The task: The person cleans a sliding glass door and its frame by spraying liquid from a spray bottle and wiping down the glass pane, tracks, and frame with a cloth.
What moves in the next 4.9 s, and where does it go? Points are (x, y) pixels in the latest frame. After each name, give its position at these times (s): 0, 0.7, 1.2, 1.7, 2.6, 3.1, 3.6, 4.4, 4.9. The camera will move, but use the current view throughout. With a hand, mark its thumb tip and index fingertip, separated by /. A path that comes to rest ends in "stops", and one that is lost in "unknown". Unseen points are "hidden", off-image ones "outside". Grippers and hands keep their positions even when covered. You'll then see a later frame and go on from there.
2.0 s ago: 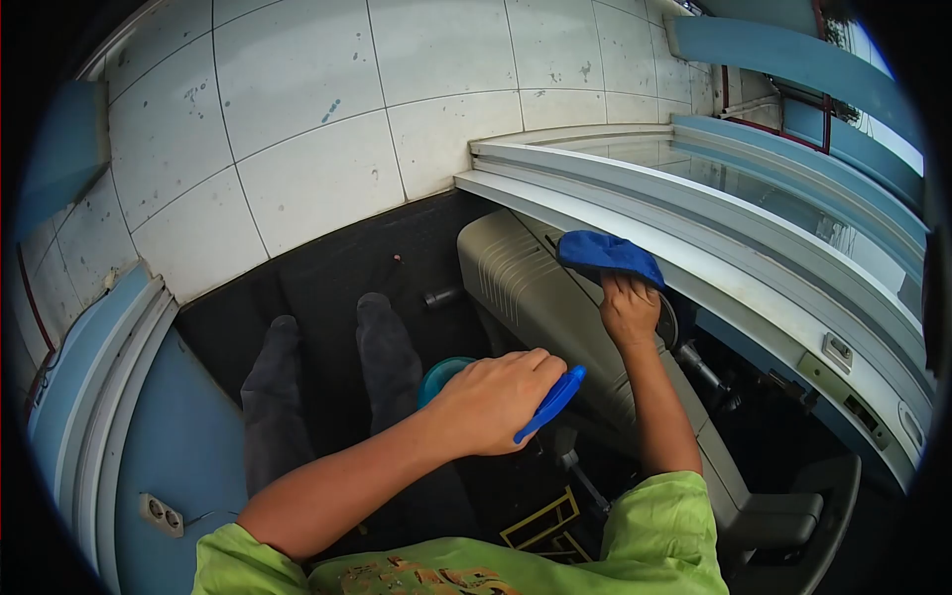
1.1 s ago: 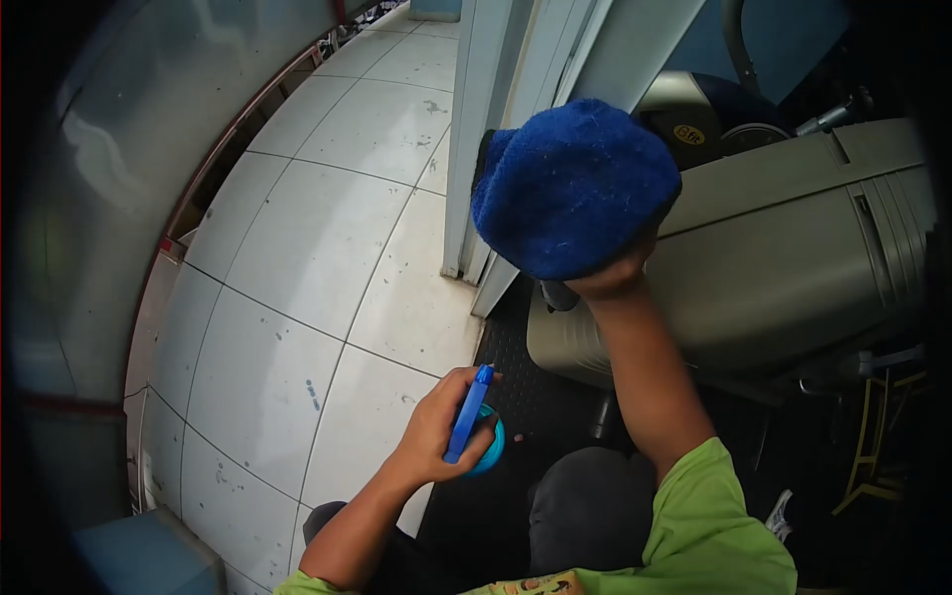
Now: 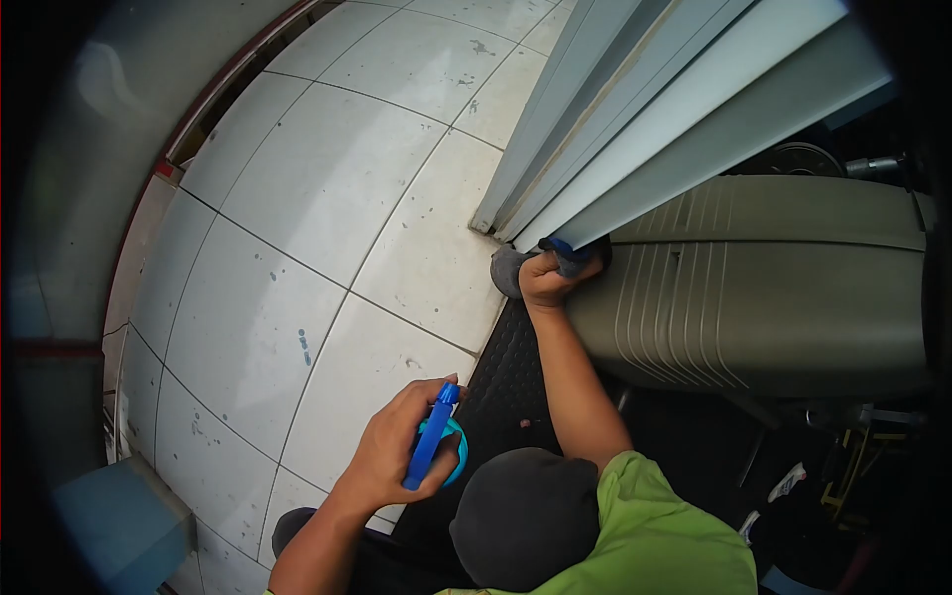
blue spray bottle: (439, 445) (473, 443) (414, 441) (406, 430) (397, 446) (396, 444) (384, 448) (411, 466) (409, 461)
blue and gray microfiber cloth: (553, 260) (500, 341) (613, 251) (674, 236) (560, 236) (573, 235) (489, 291) (516, 266) (496, 278)
left hand: (449, 445)/(456, 391) (479, 424)/(489, 357) (431, 437)/(442, 374) (423, 429)/(435, 373) (409, 451)/(420, 354) (406, 444)/(419, 369) (393, 448)/(405, 369) (418, 452)/(393, 400) (415, 447)/(391, 398)
right hand: (554, 248)/(578, 236) (498, 413)/(503, 329) (575, 224)/(643, 232) (599, 212)/(609, 206) (526, 249)/(565, 226) (534, 238)/(569, 225) (477, 296)/(498, 275) (501, 262)/(514, 258) (495, 265)/(513, 252)

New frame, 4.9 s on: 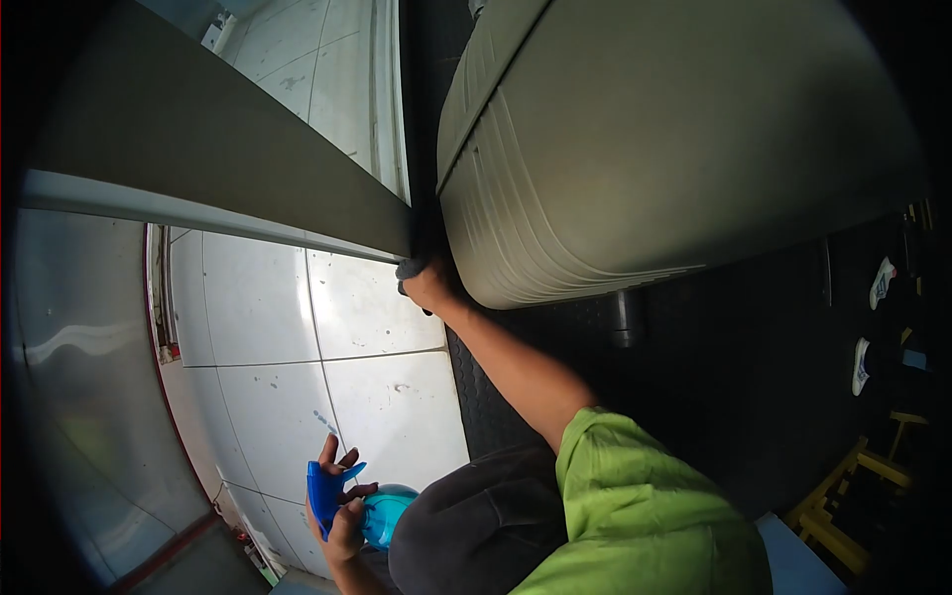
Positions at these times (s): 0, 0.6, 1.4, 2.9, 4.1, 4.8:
blue spray bottle: (367, 510) (382, 560) hidden hidden hidden hidden
blue and gray microfiber cloth: (415, 271) (341, 507) hidden hidden hidden hidden
left hand: (356, 502)/(336, 463) (379, 560)/(375, 512) unknown
right hand: (403, 261)/(415, 235) (387, 543)/(339, 515) unknown

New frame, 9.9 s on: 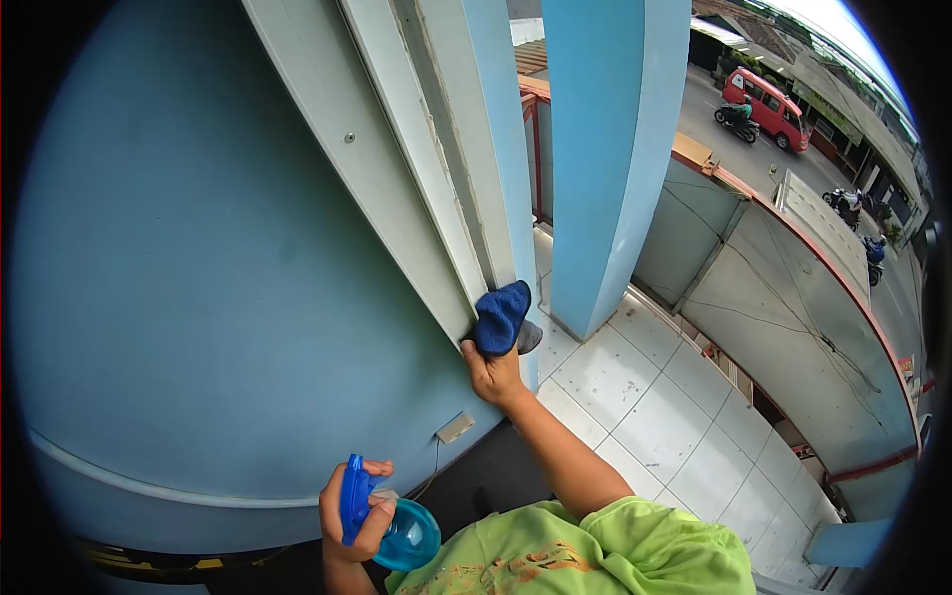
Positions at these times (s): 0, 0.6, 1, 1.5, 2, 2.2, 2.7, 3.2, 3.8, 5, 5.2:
blue spray bottle: (387, 521) (339, 506) (343, 498) (343, 488) (347, 489) (351, 490) (440, 475) (439, 475) (416, 493) (446, 482) (438, 459)
blue and gray microfiber cloth: (503, 320) (468, 353) (425, 293) (419, 274) (442, 316) (466, 336) (485, 422) (450, 333) (440, 349) (471, 377) (453, 364)
left hand: (388, 505)/(380, 475) (338, 489)/(333, 460) (348, 481)/(345, 455) (349, 472)/(348, 447) (351, 473)/(351, 448) (358, 475)/(361, 449) (453, 465)/(464, 441) (442, 465)/(444, 439) (425, 479)/(405, 429) (442, 472)/(437, 449) (435, 450)/(432, 430)
right hand: (464, 343)/(476, 312) (438, 357)/(439, 335) (377, 288)/(385, 264) (360, 267)/(377, 246) (407, 313)/(419, 291) (452, 348)/(458, 336) (510, 441)/(504, 419) (430, 357)/(449, 327) (431, 363)/(438, 341) (455, 390)/(467, 368) (440, 380)/(458, 356)

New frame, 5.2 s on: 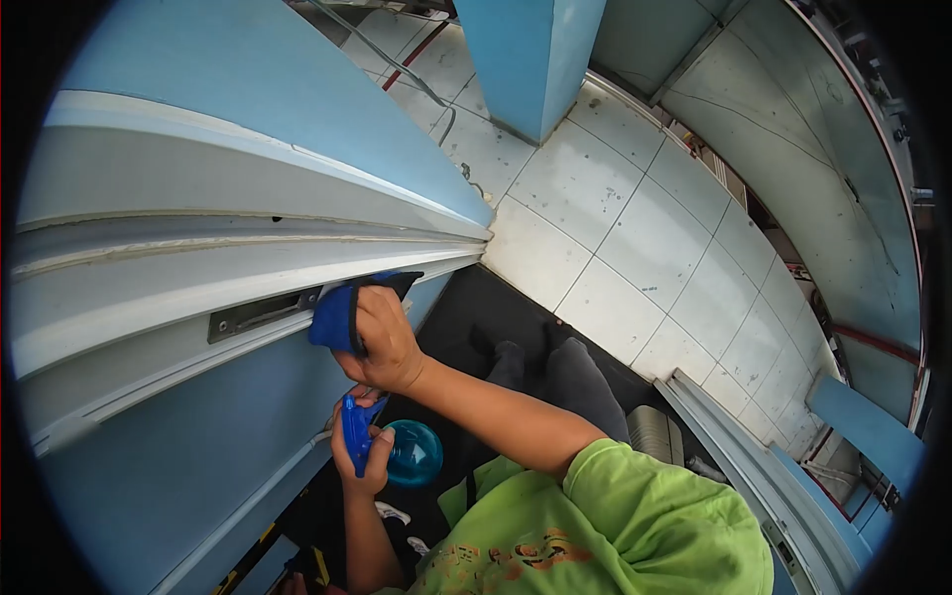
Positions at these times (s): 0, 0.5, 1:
blue spray bottle: (393, 448) (429, 366) (464, 352)
blue and gray microfiber cloth: (351, 309) (354, 302) (428, 271)
left hand: (385, 437)/(369, 403) (418, 359)/(382, 340) (462, 348)/(449, 335)
right hand: (345, 335)/(347, 304) (370, 326)/(357, 311) (427, 287)/(418, 281)

